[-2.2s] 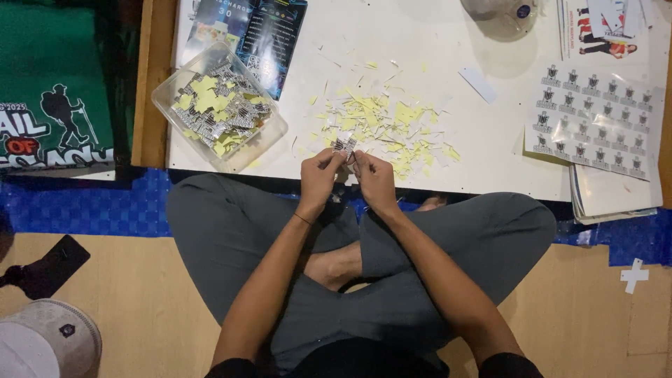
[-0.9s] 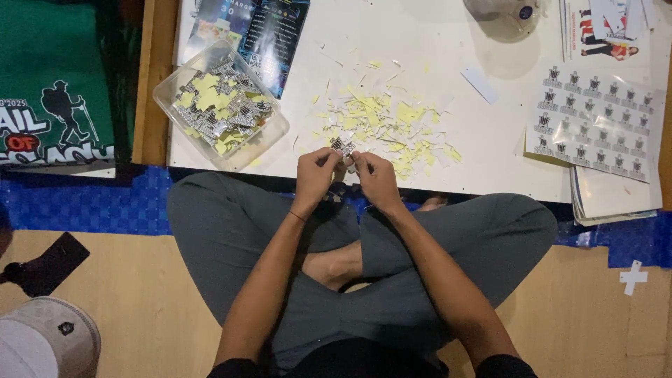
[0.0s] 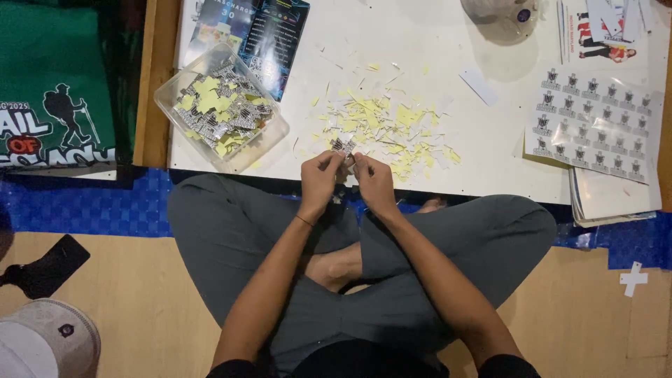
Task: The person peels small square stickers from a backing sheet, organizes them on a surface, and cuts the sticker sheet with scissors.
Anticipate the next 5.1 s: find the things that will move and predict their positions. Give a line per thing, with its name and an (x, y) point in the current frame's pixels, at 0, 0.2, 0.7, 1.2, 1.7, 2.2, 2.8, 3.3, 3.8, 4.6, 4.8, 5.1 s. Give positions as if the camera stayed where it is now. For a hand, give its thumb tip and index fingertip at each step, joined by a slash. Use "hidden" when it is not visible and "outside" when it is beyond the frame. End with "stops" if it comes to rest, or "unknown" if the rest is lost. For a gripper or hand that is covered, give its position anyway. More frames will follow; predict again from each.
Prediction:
small black-and-white printed sticker: (342, 146) (344, 146) (344, 146) (346, 147) (346, 147) (345, 150) (337, 137) (340, 139) (344, 140) (357, 144) (354, 142) (345, 138)
small black snip scissors: (354, 166) (353, 166) (353, 166) (353, 166) (380, 160) (361, 167) (351, 163) (350, 166) (351, 166) (371, 156) (370, 158) (354, 162)
left hand: (341, 156)/(348, 165) (343, 156)/(349, 160) (344, 155)/(350, 159) (344, 155)/(350, 159) (347, 154)/(349, 157) (336, 146)/(341, 151) (334, 147)/(339, 146) (339, 149)/(343, 149) (341, 150)/(345, 151) (353, 156)/(351, 153) (345, 154)/(347, 151) (335, 148)/(338, 148)
right hand: (359, 154)/(350, 176) (358, 153)/(348, 171) (359, 152)/(350, 176) (358, 154)/(351, 175) (370, 147)/(358, 153) (345, 162)/(344, 164) (354, 153)/(341, 168) (348, 154)/(347, 180) (348, 154)/(348, 180) (357, 155)/(358, 155) (355, 154)/(356, 153) (354, 159)/(348, 172)

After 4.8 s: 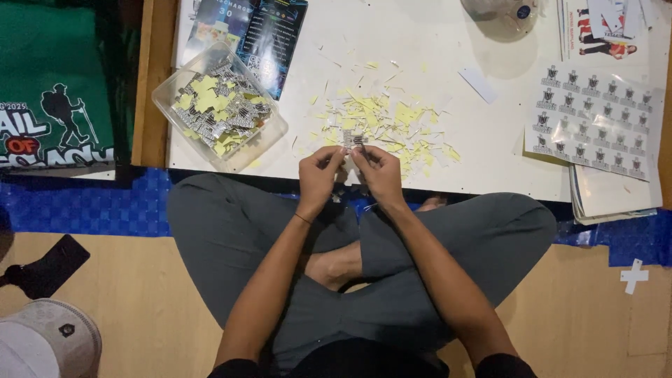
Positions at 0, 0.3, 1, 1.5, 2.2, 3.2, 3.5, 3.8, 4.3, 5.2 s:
small black-and-white printed sticker: (353, 141) (344, 137) (350, 142) (352, 144) (348, 138) (348, 146) (348, 146) (347, 146) (344, 154) (332, 142)
small black snip scissors: (369, 156) (352, 161) (351, 163) (351, 163) (368, 163) (378, 156) (379, 157) (379, 156) (374, 159) (349, 166)
right hand: (354, 153)/(355, 152) (353, 158)/(347, 171) (349, 159)/(348, 173) (348, 158)/(349, 177) (353, 156)/(348, 159) (357, 151)/(360, 149) (356, 151)/(361, 146) (358, 149)/(362, 144) (354, 157)/(355, 155) (353, 155)/(339, 159)

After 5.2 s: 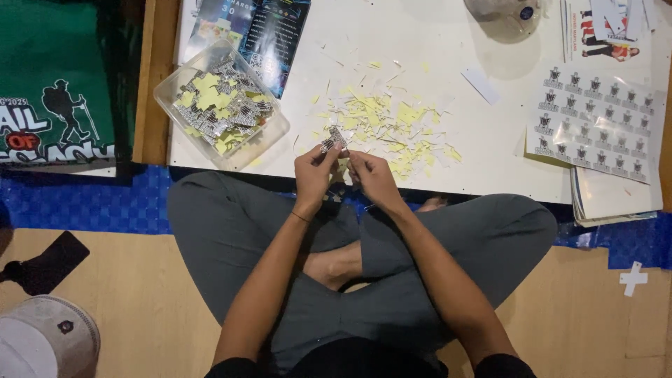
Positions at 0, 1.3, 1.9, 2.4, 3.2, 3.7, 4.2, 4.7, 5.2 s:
right hand: (355, 154)/(340, 157) (357, 154)/(349, 178) (356, 154)/(352, 179) (354, 154)/(349, 178) (354, 151)/(346, 166) (352, 152)/(351, 171) (352, 151)/(350, 173) (353, 153)/(346, 163) (356, 152)/(345, 165)

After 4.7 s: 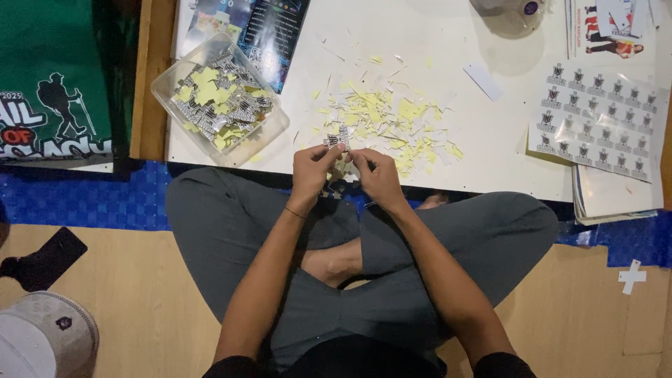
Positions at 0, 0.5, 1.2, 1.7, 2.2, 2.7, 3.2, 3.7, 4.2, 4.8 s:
small black snip scissors: (354, 162) (352, 163) (350, 164) (377, 161) (374, 156) (365, 160) (353, 161) stops
left hand: (341, 147)/(340, 160) (344, 146)/(346, 157) (343, 144)/(346, 156) (340, 144)/(342, 156) (341, 147)/(342, 155) (338, 144)/(339, 145) (340, 143)/(340, 146) (340, 144)/(341, 151) stops
right hand: (354, 151)/(347, 161) (357, 151)/(345, 164) (355, 149)/(345, 158) (367, 145)/(353, 147) (355, 147)/(354, 144) (349, 153)/(344, 153) (353, 152)/(342, 162) (352, 153)/(346, 167) (353, 154)/(347, 167) (352, 153)/(350, 173)

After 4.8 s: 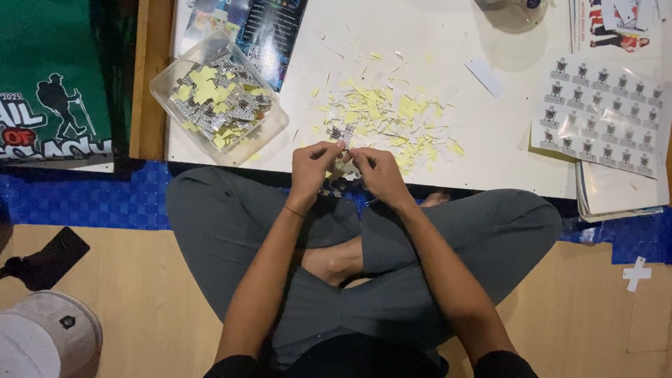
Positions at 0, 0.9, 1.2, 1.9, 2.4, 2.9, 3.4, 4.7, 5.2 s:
small black-and-white printed sticker: (341, 134) (343, 137) (343, 139) (341, 137) (339, 136) (348, 139) (270, 107) hidden hidden
small black snip scissors: (353, 159) (353, 161) (353, 161) (354, 159) (385, 151) (373, 151) (380, 145) (455, 138) (520, 164)
left hand: (343, 143)/(344, 153) (345, 148)/(344, 158) (347, 151)/(344, 159) (342, 147)/(343, 156) (338, 145)/(340, 151) (347, 149)/(349, 153) (276, 118)/(277, 122) unknown
right hand: (353, 151)/(351, 171) (351, 157)/(349, 167) (350, 158)/(347, 167) (356, 153)/(350, 159) (370, 137)/(360, 141) (351, 146)/(352, 144) (364, 137)/(362, 135) (448, 130)/(441, 128) (513, 149)/(504, 147)

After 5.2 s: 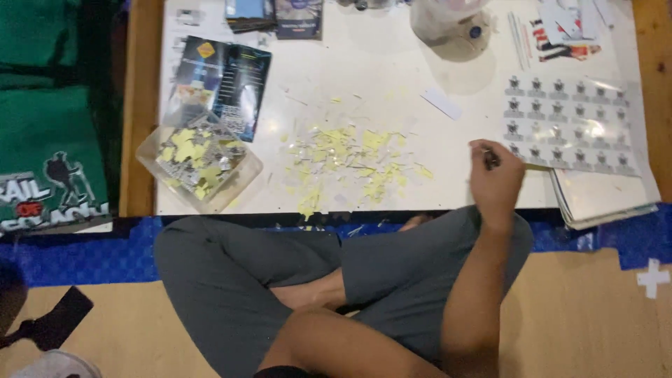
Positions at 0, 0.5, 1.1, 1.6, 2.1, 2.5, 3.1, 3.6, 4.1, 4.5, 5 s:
small black snip scissors: (489, 159) (521, 146) (543, 147) (358, 181) (408, 149) (370, 168) (322, 191) (324, 193) (325, 193) (325, 193) (322, 188)
white sticker sheet with rows of black logos: (567, 124) (567, 124) (566, 93) (334, 103) (326, 131) (325, 125) (319, 120) (324, 122) (328, 121) (327, 121) (333, 130)
left hand: (474, 368)/(486, 368) (362, 370)/outside (311, 176)/(321, 170) (306, 176)/(312, 158) (300, 174)/(288, 157) (282, 165)/(264, 150) (303, 179)/(292, 172) (309, 181)/(299, 179) (313, 182)/(304, 182) (318, 184)/(309, 183) (324, 194)/(312, 185)
right hand: (478, 147)/(470, 146) (514, 147)/(528, 146) (548, 118)/(547, 110) (346, 181)/(334, 163) (386, 144)/(416, 115) (362, 175)/(356, 155) (327, 198)/(323, 187) (331, 197)/(327, 189) (329, 195)/(324, 187) (331, 198)/(325, 189) (328, 194)/(318, 198)

